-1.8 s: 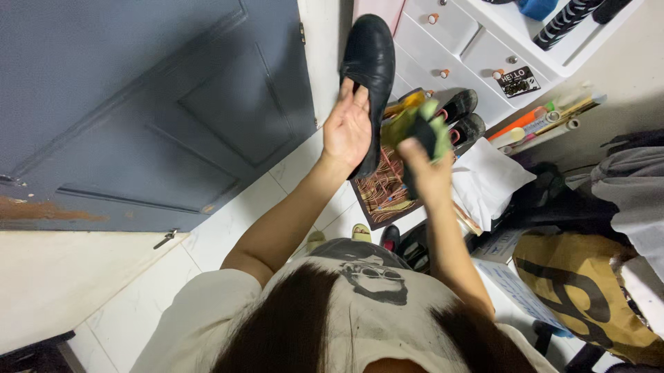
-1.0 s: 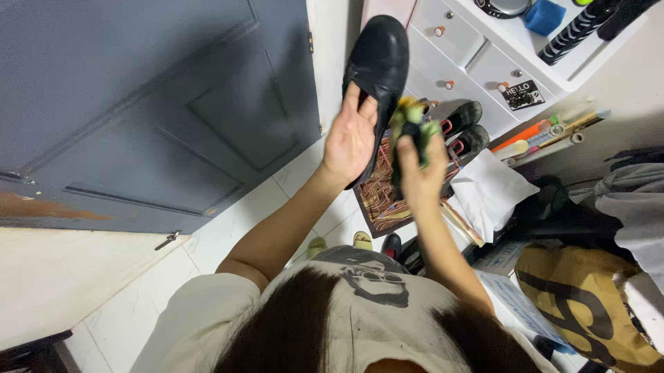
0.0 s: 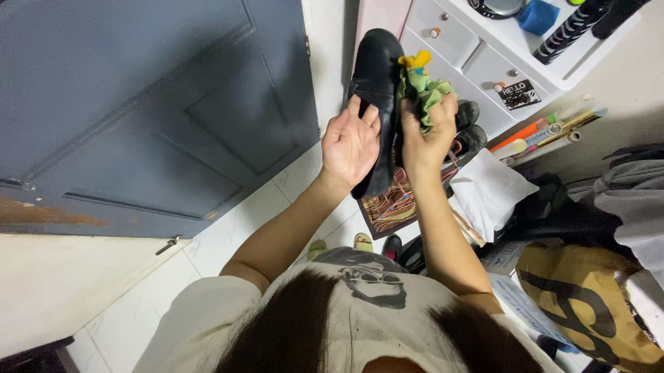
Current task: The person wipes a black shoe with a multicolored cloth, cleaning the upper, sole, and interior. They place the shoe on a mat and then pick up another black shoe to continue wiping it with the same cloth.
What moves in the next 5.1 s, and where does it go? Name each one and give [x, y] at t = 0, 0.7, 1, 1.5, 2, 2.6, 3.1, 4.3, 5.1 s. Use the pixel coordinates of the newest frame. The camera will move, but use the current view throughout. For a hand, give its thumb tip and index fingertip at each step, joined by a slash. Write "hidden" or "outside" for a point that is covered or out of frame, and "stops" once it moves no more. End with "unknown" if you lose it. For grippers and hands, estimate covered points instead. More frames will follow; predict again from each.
black shoe with red insole: [378, 104] [379, 110] [376, 122] [390, 128] [372, 108] [369, 112] [365, 113] [363, 117] [357, 122]
multicolored cloth: [422, 93] [421, 75] [411, 121] [433, 61] [401, 148] [425, 127] stops
left hand: [343, 113]/[369, 85] [357, 130]/[366, 99] [355, 134]/[359, 114] [374, 162]/[382, 112] [358, 139]/[367, 93] [379, 157]/[388, 118] [385, 160]/[386, 126] [385, 164]/[393, 136] [376, 165]/[379, 137]
right hand: [410, 107]/[417, 94] [408, 87]/[416, 78] [400, 129]/[408, 114] [423, 74]/[433, 69] [393, 151]/[398, 139] [417, 126]/[423, 116] [414, 124]/[436, 108] [399, 146]/[408, 125] [403, 144]/[410, 126]

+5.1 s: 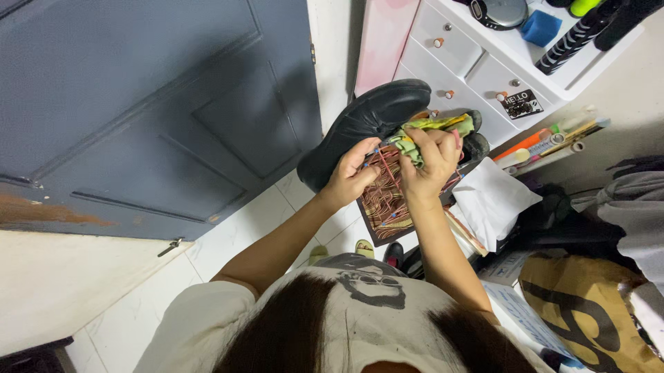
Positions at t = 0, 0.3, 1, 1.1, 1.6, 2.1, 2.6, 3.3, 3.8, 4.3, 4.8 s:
black shoe with red insole: [359, 126] [361, 130] [351, 127] [349, 126] [349, 127] [341, 126] [336, 121] [349, 131] [347, 125] [346, 127] [358, 117]
multicolored cloth: [427, 134] [434, 131] [420, 133] [417, 132] [417, 142] [410, 152] [410, 157] [412, 148] [410, 137] [406, 140] [412, 125]
left hand: [376, 169]/[380, 141] [379, 173]/[388, 148] [371, 154]/[376, 156] [370, 148]/[375, 156] [371, 143]/[376, 138] [367, 145]/[372, 141] [366, 146]/[371, 134] [376, 145]/[383, 148] [374, 137]/[381, 133] [374, 141]/[376, 144] [365, 120]/[372, 129]
right hand: [404, 149]/[411, 131] [409, 144]/[418, 126] [390, 156]/[397, 133] [393, 155]/[398, 133] [389, 161]/[394, 144] [386, 171]/[393, 146] [400, 162]/[402, 147] [399, 146]/[405, 136] [399, 127]/[409, 127] [392, 138]/[400, 128] [407, 118]/[411, 120]

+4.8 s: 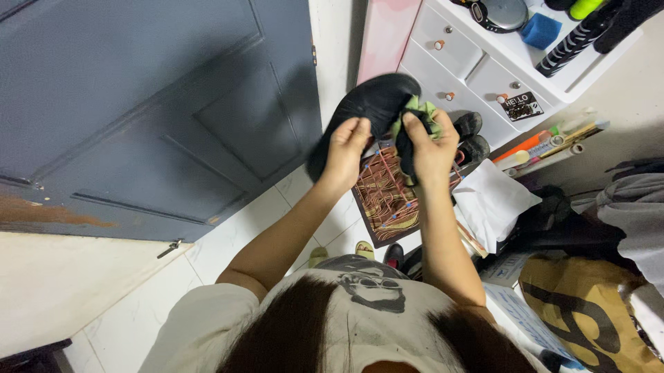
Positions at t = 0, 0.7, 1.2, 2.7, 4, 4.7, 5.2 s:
black shoe with red insole: [360, 116] [365, 120] [363, 102] [339, 115] [350, 148] [336, 139] [352, 120]
multicolored cloth: [414, 124] [397, 149] [391, 132] [400, 115] [426, 108] [419, 109] [405, 134]
left hand: [367, 120]/[373, 129] [358, 123]/[353, 112] [354, 103]/[354, 85] [367, 128]/[379, 117] [386, 153]/[391, 139] [366, 132]/[383, 132] [335, 118]/[362, 123]
right hand: [409, 118]/[413, 119] [391, 140]/[393, 135] [382, 131]/[389, 122] [374, 153]/[380, 121] [405, 136]/[411, 116] [401, 135]/[404, 119] [388, 157]/[391, 142]

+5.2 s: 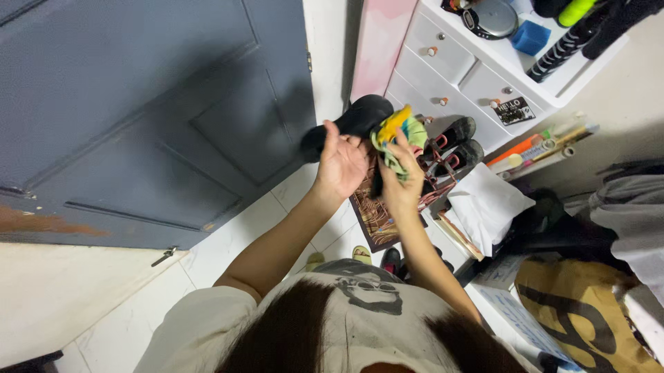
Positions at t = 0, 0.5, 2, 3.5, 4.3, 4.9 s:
black shoe with red insole: [347, 123] [322, 139] [359, 123] [340, 119] [342, 128] [354, 130]
multicolored cloth: [398, 137] [375, 113] [397, 94] [396, 115] [391, 119] [379, 119]
left hand: [330, 122]/[357, 126] [347, 132]/[362, 124] [345, 117]/[361, 106] [368, 142]/[369, 123] [381, 165]/[363, 136] [368, 185]/[371, 144]
right hand: [382, 160]/[385, 145] [359, 154]/[357, 125] [389, 133]/[389, 103] [392, 120]/[386, 109] [383, 142]/[378, 123] [383, 141]/[370, 127]

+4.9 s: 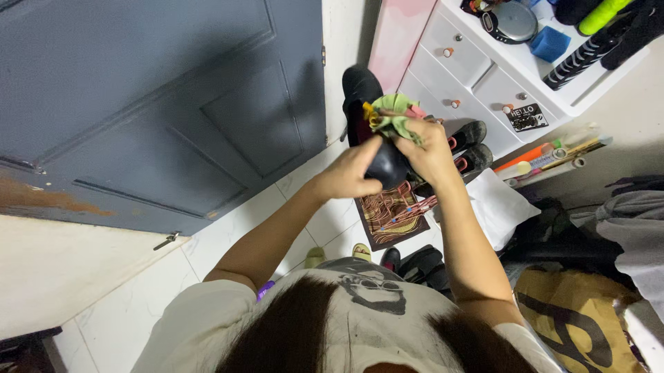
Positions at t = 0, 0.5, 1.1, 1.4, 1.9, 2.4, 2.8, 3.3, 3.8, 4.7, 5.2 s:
black shoe with red insole: [367, 126] [370, 123] [381, 113] [381, 112] [377, 114] [373, 113] [392, 100] [369, 108] [376, 123] [372, 113] [374, 110]
multicolored cloth: [394, 117] [411, 116] [428, 121] [430, 125] [428, 103] [396, 154] [431, 128] [417, 135] [450, 121] [382, 170] [395, 127]
left hand: [378, 183]/[384, 142] [375, 196]/[379, 171] [381, 188]/[386, 147] [381, 141]/[343, 110] [356, 115]/[353, 98] [350, 116]/[346, 98] [369, 115]/[358, 84] [326, 104]/[378, 105] [336, 111]/[389, 117] [342, 118]/[360, 103] [350, 120]/[377, 113]
right hand: [396, 140]/[384, 125] [400, 120]/[404, 110] [413, 135]/[424, 116] [412, 140]/[427, 114] [405, 139]/[414, 101] [398, 173]/[403, 149] [406, 136]/[424, 115] [393, 142]/[403, 123] [435, 145]/[450, 120] [388, 195]/[378, 180] [393, 152]/[385, 123]

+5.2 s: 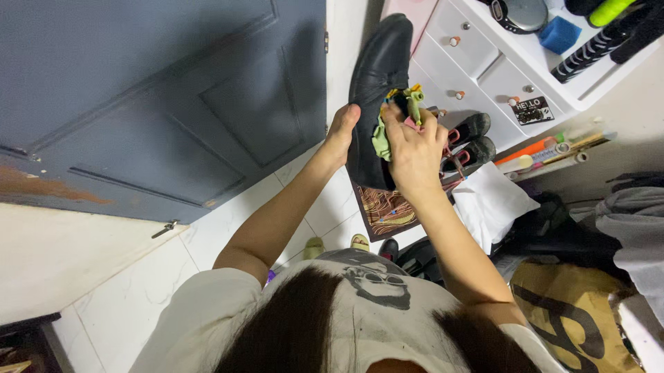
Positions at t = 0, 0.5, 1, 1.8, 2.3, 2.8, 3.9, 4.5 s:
black shoe with red insole: [377, 100] [368, 102] [374, 106] [365, 105] [375, 115] [373, 114] [383, 87] [396, 108]
multicolored cloth: [398, 118] [385, 151] [397, 94] [395, 123] [394, 134] [389, 139] [391, 125] [389, 167]
left hand: [352, 110]/[379, 103] [340, 93]/[367, 97] [365, 110]/[373, 102] [338, 108]/[367, 105] [355, 120]/[378, 111] [351, 106]/[377, 113] [351, 92]/[381, 82] [377, 122]/[387, 91]
right hand: [395, 143]/[388, 113] [395, 180]/[376, 160] [386, 116]/[388, 103] [394, 145]/[391, 133] [388, 139]/[382, 124] [384, 155]/[379, 139] [398, 162]/[386, 124] [385, 181]/[381, 173]

